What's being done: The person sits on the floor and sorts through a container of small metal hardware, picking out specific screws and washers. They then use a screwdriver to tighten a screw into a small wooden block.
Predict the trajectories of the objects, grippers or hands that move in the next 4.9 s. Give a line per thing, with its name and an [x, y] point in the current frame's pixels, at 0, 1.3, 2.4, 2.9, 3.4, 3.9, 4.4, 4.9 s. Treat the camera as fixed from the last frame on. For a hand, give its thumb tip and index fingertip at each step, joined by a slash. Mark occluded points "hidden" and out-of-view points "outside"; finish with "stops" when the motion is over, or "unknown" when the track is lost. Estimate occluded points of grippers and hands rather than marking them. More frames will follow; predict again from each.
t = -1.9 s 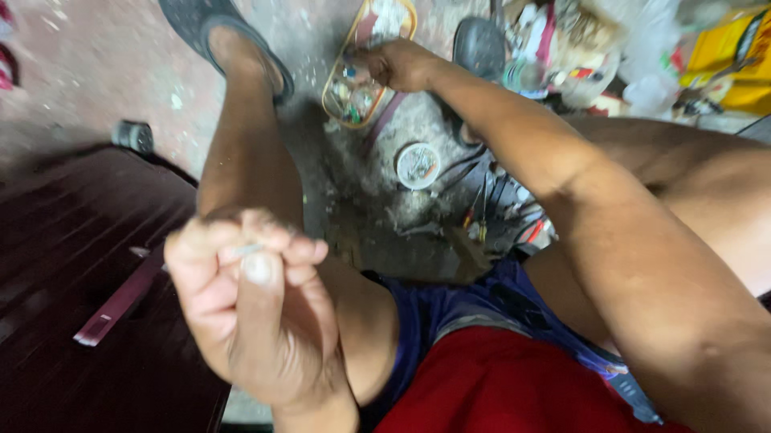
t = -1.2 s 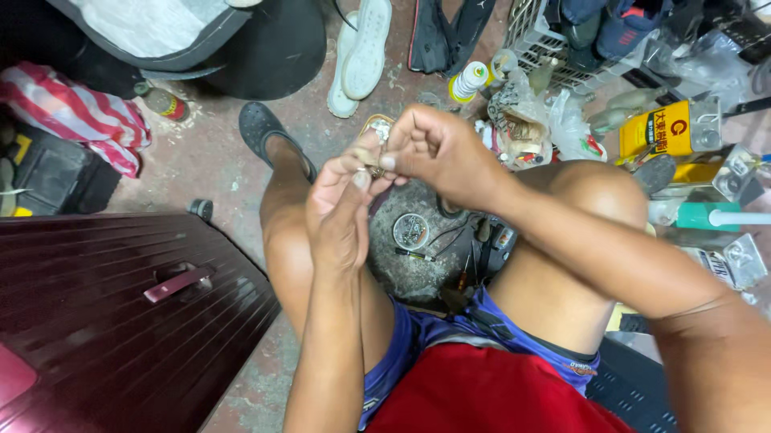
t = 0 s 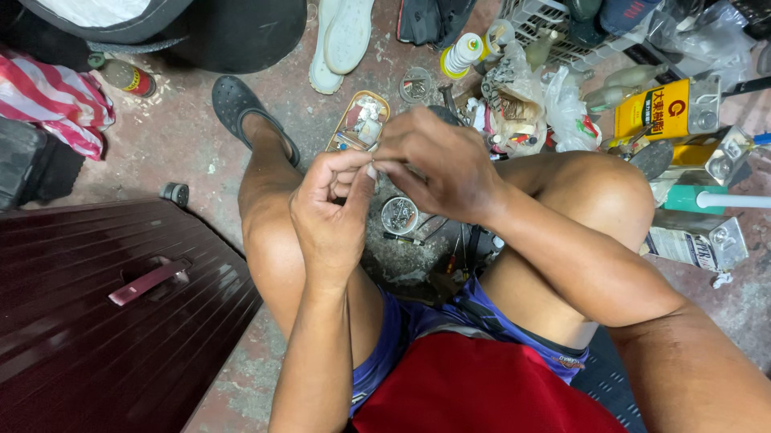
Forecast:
thin silver metal pin: hidden [381, 163] [386, 178] [383, 177] [379, 179] [378, 182] [395, 166] [379, 176]
small tan metal bracket: hidden [378, 171] [381, 176] [379, 174] [375, 181] [375, 183] [360, 191] [366, 194]
left hand: [370, 171]/[366, 157] [375, 189]/[359, 150] [376, 182]/[374, 173] [374, 180]/[372, 171] [372, 190]/[372, 172] [373, 193]/[372, 173] [350, 192]/[359, 162] [358, 188]/[368, 164]
right hand: [377, 168]/[384, 155] [396, 169]/[394, 157] [393, 183]/[397, 170] [389, 189]/[390, 175] [391, 190]/[392, 174] [390, 191]/[394, 178] [407, 175]/[410, 165] [394, 185]/[392, 174]

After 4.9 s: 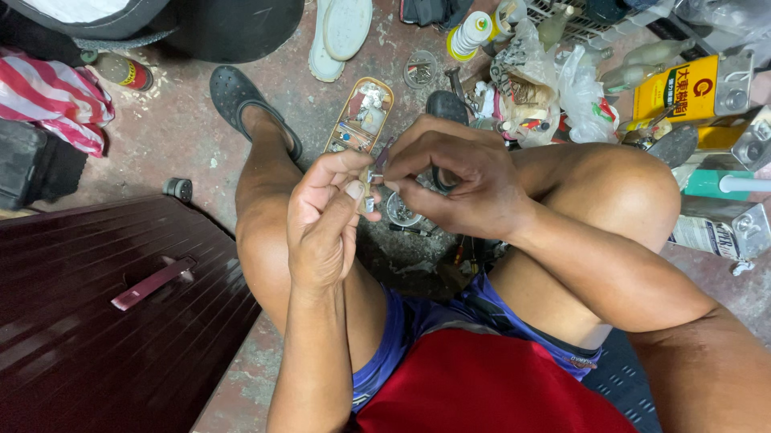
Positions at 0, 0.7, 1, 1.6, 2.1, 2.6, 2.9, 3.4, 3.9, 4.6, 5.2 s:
small tan metal bracket: [365, 192] [371, 177] [372, 175] [374, 176] [374, 174] [374, 178] [371, 182] [367, 183] [379, 196] stops
left hand: [356, 187]/[366, 160] [370, 183]/[368, 165] [374, 182]/[369, 167] [376, 183]/[370, 167] [377, 181]/[372, 165] [381, 184]/[371, 169] [385, 183]/[365, 165] [376, 182]/[367, 165] [367, 192]/[357, 176] [369, 193]/[364, 178] [375, 188]/[369, 174]
right hand: [394, 184]/[391, 174] [393, 176]/[392, 166] [387, 181]/[390, 173] [391, 171]/[394, 155] [390, 161]/[388, 147] [388, 163]/[392, 153] [386, 171]/[393, 159] [393, 185]/[388, 173] [392, 189]/[395, 171] [395, 189]/[397, 167] [384, 183]/[404, 173]

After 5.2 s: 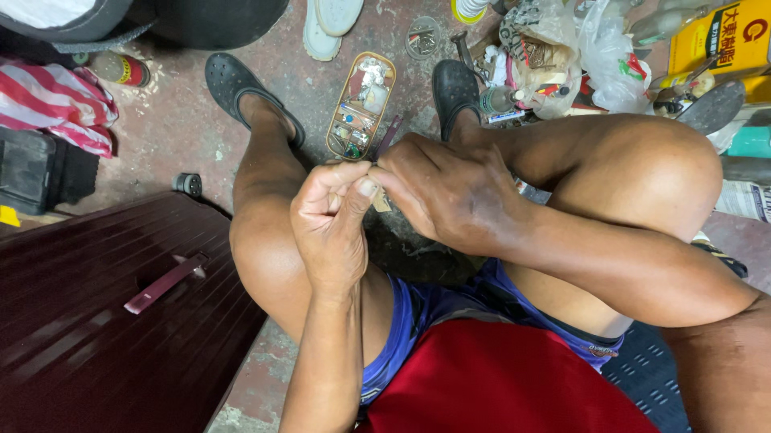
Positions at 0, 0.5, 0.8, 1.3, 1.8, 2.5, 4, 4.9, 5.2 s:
thin silver metal pin: [378, 176] [383, 174] [383, 173] [383, 172] [384, 171] [376, 175] [378, 172] [381, 179] [364, 162]
small tan metal bracket: [379, 197] [389, 193] [383, 193] [387, 195] [380, 194] [371, 194] [369, 191] [370, 200] [355, 194]
left hand: [371, 184]/[364, 169] [383, 182]/[374, 169] [376, 178]/[369, 163] [383, 183]/[374, 171] [372, 179]/[368, 164] [354, 177]/[360, 164] [362, 175]/[351, 157] [367, 181]/[355, 164] [343, 177]/[344, 159]
right hand: [378, 180]/[398, 169] [387, 165]/[403, 174] [390, 166]/[400, 170] [389, 172]/[409, 184] [387, 182]/[396, 166] [397, 172]/[399, 166] [392, 181]/[394, 171] [394, 164]/[390, 190] [390, 162]/[386, 193]

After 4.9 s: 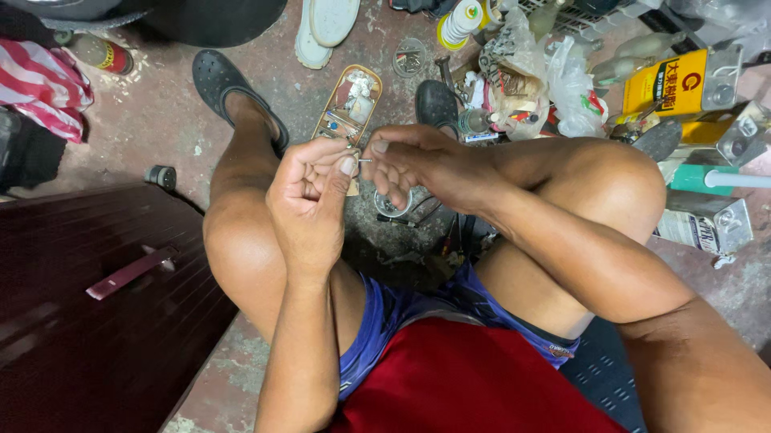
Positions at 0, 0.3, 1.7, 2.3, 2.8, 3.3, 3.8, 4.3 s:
thin silver metal pin: [365, 160] [349, 143] hidden hidden hidden hidden hidden hidden
small tan metal bracket: [353, 179] [339, 174] [359, 171] [342, 166] hidden hidden hidden hidden
round white tub of screws and rivets: [393, 200] [393, 200] [393, 200] [393, 200] [393, 200] [393, 200] [395, 183] [499, 185]
left hand: [351, 161]/[341, 144] [328, 156]/[330, 139] [353, 149]/[347, 135] [331, 142]/[326, 128] [335, 142]/[360, 144] [375, 191]/[367, 195] [382, 190]/[374, 187] [461, 203]/[457, 195]
right hand: [378, 147]/[373, 173] [374, 142]/[369, 175] [378, 160]/[382, 149] [383, 153]/[395, 151] [528, 168]/[533, 167] [581, 170]/[577, 169] [546, 150]/[538, 150] unknown

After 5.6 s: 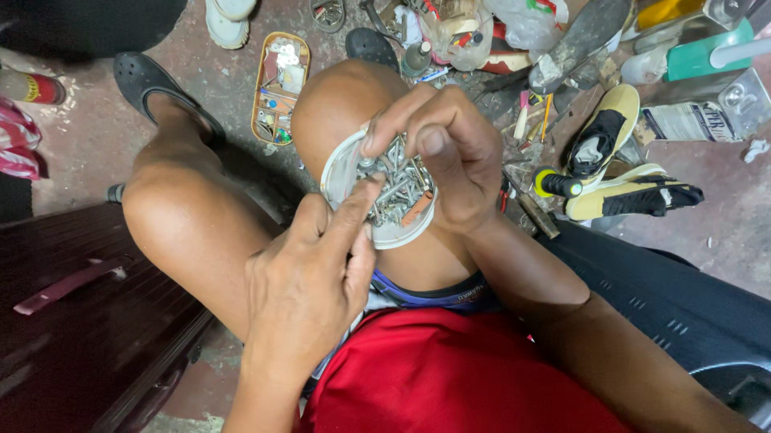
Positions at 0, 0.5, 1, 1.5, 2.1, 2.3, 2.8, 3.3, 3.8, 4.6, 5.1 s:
round white tub of screws and rivets: [379, 189] [374, 191] [369, 195] [351, 205] [352, 203] [354, 202] [350, 205] [346, 206] [348, 207] [355, 205] [356, 206]
left hand: [367, 232]/[371, 187] [369, 230]/[347, 173] [353, 232]/[348, 191] outside [347, 218]/[331, 205] [348, 219]/[341, 196] [346, 215]/[337, 194] [350, 214]/[332, 183] [353, 219]/[333, 206] [375, 225]/[351, 206] [365, 229]/[345, 206]
right hand: [429, 138]/[413, 153] [434, 133]/[415, 149] [420, 139]/[406, 155] [404, 147]/[397, 165] [406, 157]/[394, 164] [405, 162]/[393, 169] [393, 175]/[383, 186] [384, 186]/[380, 195] [389, 184]/[382, 192] [406, 179]/[387, 179] [404, 180]/[392, 187]

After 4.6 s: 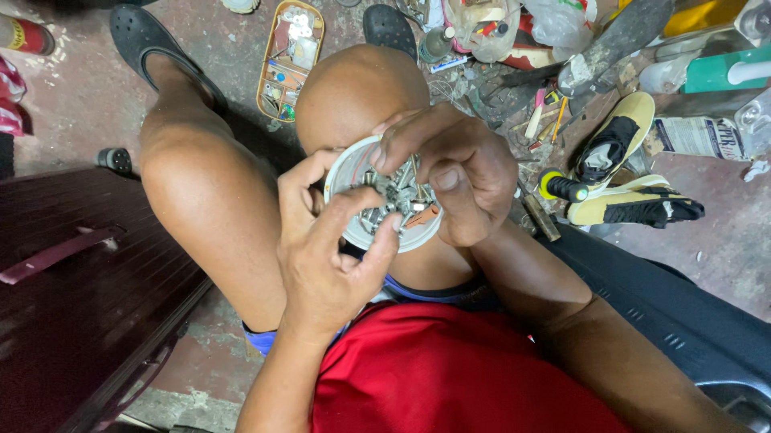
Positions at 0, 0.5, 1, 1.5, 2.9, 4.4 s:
left hand: [397, 216]/[376, 194] [387, 219]/[368, 193] [400, 236]/[383, 204] [384, 223]/[378, 200] [345, 214]/[318, 187] [330, 203]/[327, 158]
right hand: [445, 171]/[420, 168] [443, 172]/[425, 177] [439, 180]/[423, 176] [439, 183]/[425, 180] [450, 170]/[432, 170] [411, 231]/[422, 218]

